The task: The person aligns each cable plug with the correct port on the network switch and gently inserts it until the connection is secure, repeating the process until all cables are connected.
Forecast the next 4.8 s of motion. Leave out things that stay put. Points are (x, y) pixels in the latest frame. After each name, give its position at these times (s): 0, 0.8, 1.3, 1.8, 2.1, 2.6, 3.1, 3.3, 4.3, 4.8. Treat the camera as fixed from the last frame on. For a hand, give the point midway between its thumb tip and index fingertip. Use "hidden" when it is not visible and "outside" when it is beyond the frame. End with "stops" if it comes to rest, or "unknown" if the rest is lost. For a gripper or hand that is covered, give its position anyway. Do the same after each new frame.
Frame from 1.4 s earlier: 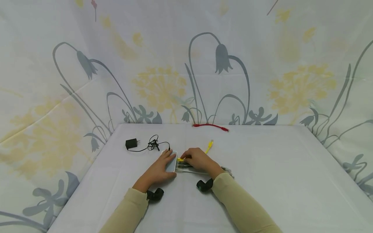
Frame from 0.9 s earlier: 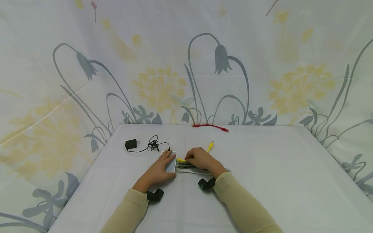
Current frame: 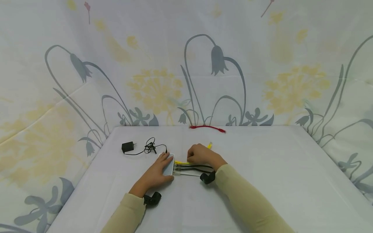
right hand: (190, 161) (193, 149) (194, 142) (195, 133) (196, 132) (195, 133) (195, 131) (195, 131) (197, 133) (197, 135)

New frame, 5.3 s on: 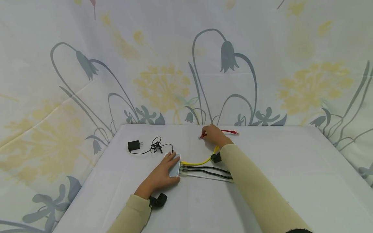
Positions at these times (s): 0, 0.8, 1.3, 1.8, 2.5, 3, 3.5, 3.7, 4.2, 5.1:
red ethernet cable: (221, 131) (222, 133) (221, 135) (219, 137) (213, 142) (211, 146) (211, 149) (210, 150) (208, 153) (206, 157)
right hand: (204, 137) (204, 136) (203, 137) (202, 139) (198, 145) (196, 151) (195, 154) (194, 155) (193, 156) (189, 159)

